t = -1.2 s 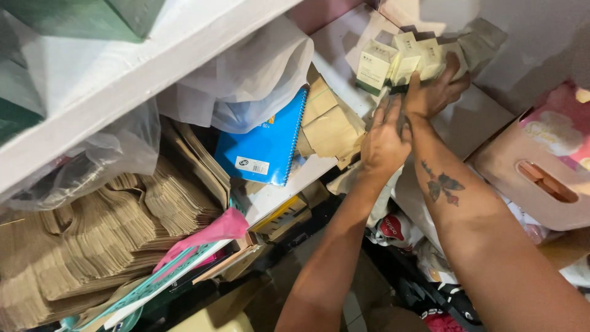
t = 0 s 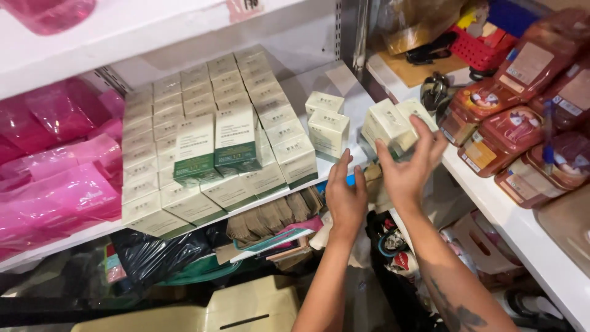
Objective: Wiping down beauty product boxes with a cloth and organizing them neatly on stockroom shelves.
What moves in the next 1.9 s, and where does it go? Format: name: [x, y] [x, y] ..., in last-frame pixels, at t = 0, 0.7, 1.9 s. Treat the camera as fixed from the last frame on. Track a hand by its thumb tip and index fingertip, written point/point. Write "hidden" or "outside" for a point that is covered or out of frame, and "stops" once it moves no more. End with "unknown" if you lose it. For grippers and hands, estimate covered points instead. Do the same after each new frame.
pair of cream and green product boxes: [398, 127] [355, 115] hidden
left hand: [357, 169]/[347, 152] [351, 162]/[338, 144] [405, 208]/[405, 196]
right hand: [381, 144]/[416, 118] [339, 140]/[383, 102] [417, 179]/[429, 166]

